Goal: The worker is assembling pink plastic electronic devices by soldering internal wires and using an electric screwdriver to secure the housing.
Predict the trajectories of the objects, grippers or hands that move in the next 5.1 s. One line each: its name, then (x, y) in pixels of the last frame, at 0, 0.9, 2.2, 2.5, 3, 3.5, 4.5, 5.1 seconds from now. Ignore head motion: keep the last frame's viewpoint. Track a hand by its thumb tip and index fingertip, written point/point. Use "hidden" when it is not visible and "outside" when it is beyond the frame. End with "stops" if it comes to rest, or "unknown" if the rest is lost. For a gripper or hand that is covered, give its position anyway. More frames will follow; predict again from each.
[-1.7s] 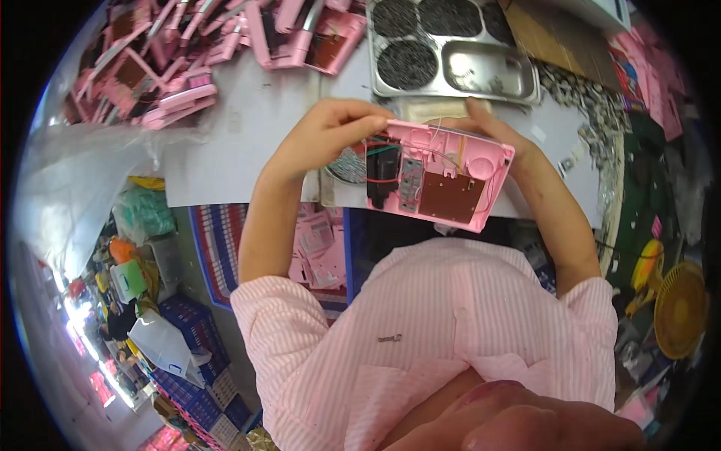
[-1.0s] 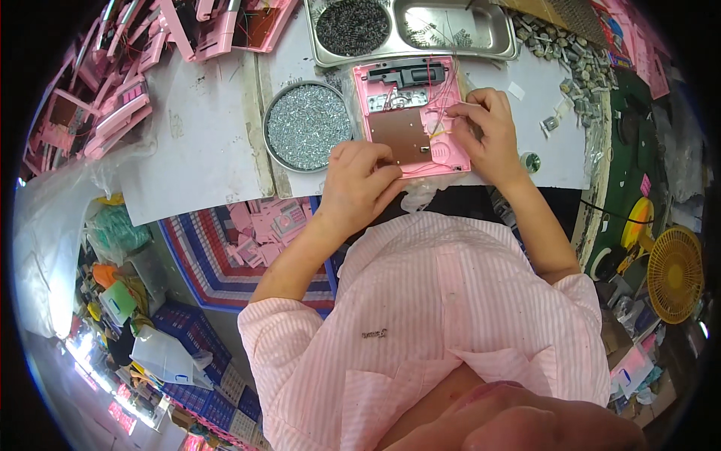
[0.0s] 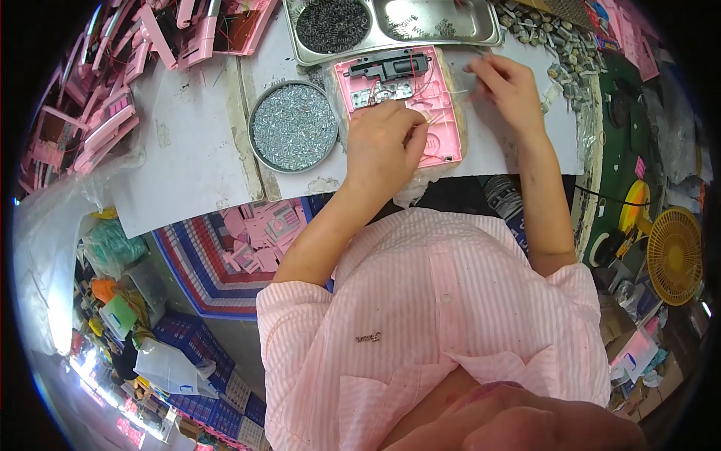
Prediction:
small white plastic latch: (550, 96) (550, 96) (550, 96) (550, 96) (550, 96) (550, 96) (550, 96) (555, 76)
left hand: (424, 132)/(421, 126) (380, 174)/(376, 175) (381, 205)/(383, 196) (376, 181)/(372, 168) (374, 186)/(383, 170) (373, 186)/(384, 170) (370, 186)/(384, 168) (397, 19)/(390, 16)
right hand: (472, 63)/(466, 72) (425, 196)/(421, 164) (385, 185)/(382, 171) (388, 182)/(389, 173) unknown

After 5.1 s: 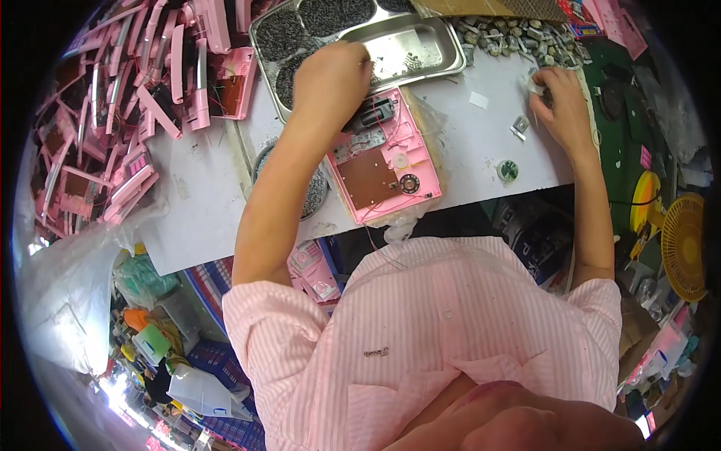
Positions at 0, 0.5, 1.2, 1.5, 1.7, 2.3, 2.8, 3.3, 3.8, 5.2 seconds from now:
small white plastic latch: (537, 85) (489, 136) (436, 210) (512, 142) (471, 140) (413, 157) stops
small silver motor: hidden hidden hidden hidden hidden hidden hidden hidden (488, 93) (544, 137)
tiny metal spring: hidden (452, 128) (408, 220) (494, 126) (447, 139) (395, 161) (394, 162) hidden hidden hidden
left hand: (367, 63)/(361, 60) (428, 139)/(432, 123) (403, 226)/(416, 221) (392, 178)/(390, 167) (412, 175)/(404, 165) (405, 204)/(400, 173) (405, 215)/(389, 177) (406, 216)/(404, 163) (430, 163)/(414, 119) outside
right hand: (538, 92)/(538, 77) (496, 151)/(492, 124) (454, 220)/(440, 199) (507, 156)/(496, 137) (483, 154)/(476, 132) (438, 158)/(427, 147) (431, 165)/(423, 151) (479, 105)/(478, 85) (489, 103)/(488, 93) (538, 155)/(535, 117)

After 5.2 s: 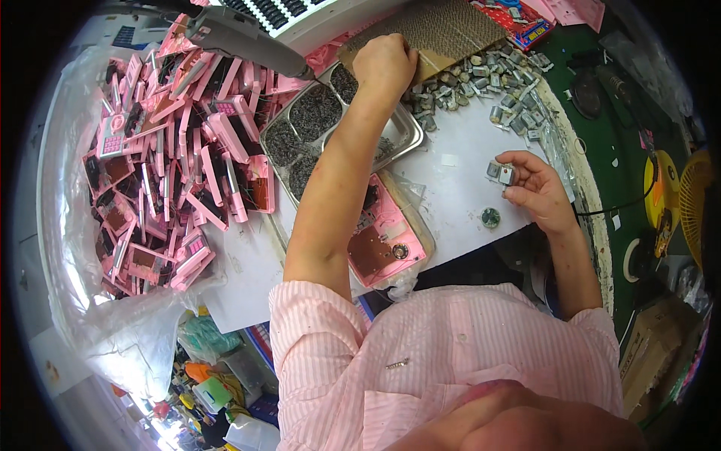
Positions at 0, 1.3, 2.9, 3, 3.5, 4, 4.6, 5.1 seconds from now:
small silver motor: (508, 175) (484, 219) (430, 253) (432, 249) (437, 213) (392, 205) stops
left hand: (415, 52)/(403, 49) (429, 268)/(419, 250) (388, 240)/(379, 231) (390, 221)/(375, 210) (380, 221)/(374, 220) (357, 226)/(356, 221) (377, 226)/(369, 216) (352, 236)/(328, 231)
right hand: (505, 196)/(496, 158) (483, 237)/(470, 208) (438, 259)/(426, 251) (442, 254)/(429, 246) (438, 223)/(427, 205) (396, 207)/(388, 195) (381, 218)/(378, 213) (395, 221)/(388, 212)

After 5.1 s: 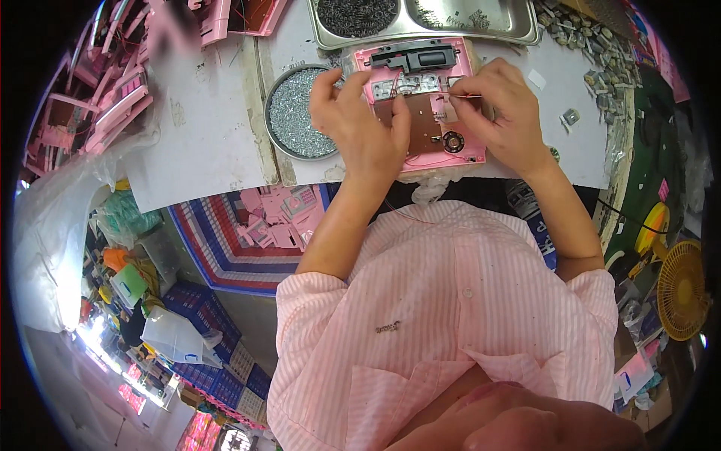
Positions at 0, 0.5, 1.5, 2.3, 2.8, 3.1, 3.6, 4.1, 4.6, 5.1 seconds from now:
black soldering iron: hidden hidden hidden (537, 150) (534, 153) (551, 150) (551, 144) (540, 143) (535, 139) (539, 136)
left hand: (392, 96)/(372, 73) (455, 114)/(454, 106) (451, 106)/(450, 96) (453, 94)/(450, 84) (455, 92)/(451, 83) unknown
right hand: (460, 104)/(460, 90) (477, 124)/(475, 109) (676, 224)/(674, 225) (521, 151)/(530, 135) (519, 152)/(524, 138) (535, 151)/(544, 135) (536, 146)/(545, 128) (525, 144)/(532, 127) stops

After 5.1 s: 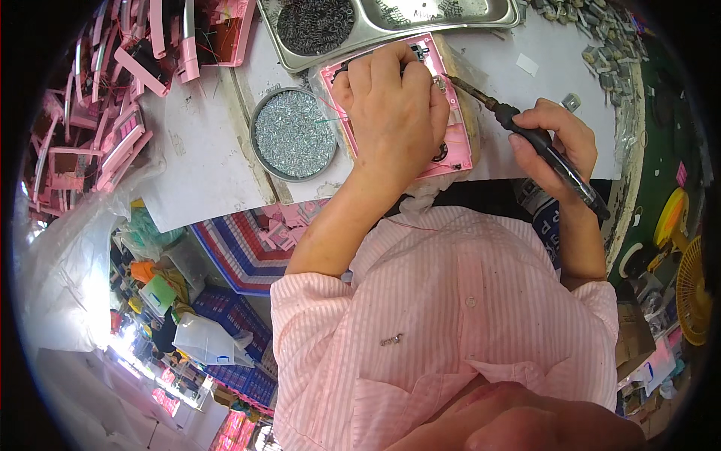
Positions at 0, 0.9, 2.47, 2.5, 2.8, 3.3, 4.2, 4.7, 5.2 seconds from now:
black soldering iron: (530, 133) (550, 124) (499, 124) (499, 124) (492, 122) (494, 127) (491, 115) (533, 129) (565, 129)
left hand: (431, 89)/(425, 81) (358, 129)/(354, 116) (391, 94)/(381, 93) (391, 93)/(382, 92) (389, 92)/(381, 92) (386, 88)/(379, 89) (387, 87)/(379, 87) (387, 85)/(380, 86) (420, 133)/(409, 106)
right hand: (513, 139)/(520, 120) (537, 129)/(544, 106) (479, 132)/(477, 105) (479, 132)/(476, 105) (475, 129)/(471, 104) (477, 133)/(465, 114) (471, 122)/(461, 97) (519, 140)/(521, 111) (551, 135)/(557, 108)

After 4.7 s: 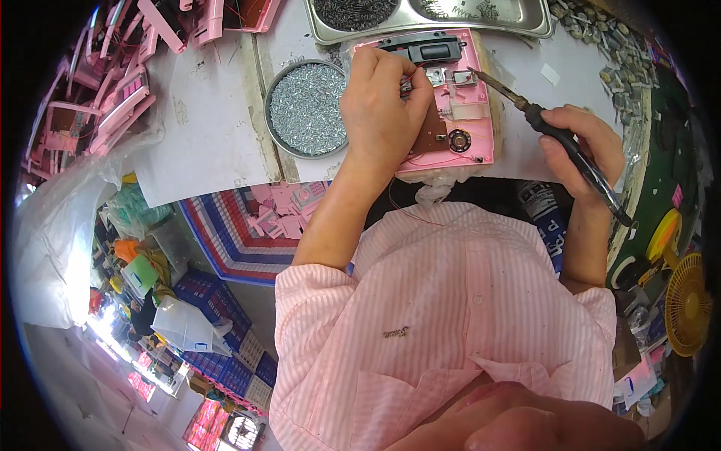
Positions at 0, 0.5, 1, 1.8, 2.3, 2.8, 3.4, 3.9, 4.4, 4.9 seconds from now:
black soldering iron: (557, 132) (583, 136) (596, 143) (548, 128) (549, 177) (547, 177) (557, 184) (548, 185) (629, 192) (700, 195)
left hand: (417, 72)/(411, 72) (447, 123)/(443, 94) (470, 125)/(464, 120) (459, 129)/(458, 121) (459, 134)/(460, 127) (458, 134)/(463, 126) (452, 142)/(465, 131) (449, 147)/(462, 134) (446, 145)/(453, 138) (447, 140)/(457, 128)
right hand: (542, 141)/(547, 114) (569, 141)/(577, 116) (583, 147)/(592, 122) (532, 131)/(533, 106) (535, 180)/(532, 165) (529, 179)/(526, 164) (544, 187)/(543, 170) (528, 183)/(525, 169) (620, 193)/(624, 169) (701, 192)/(702, 193)

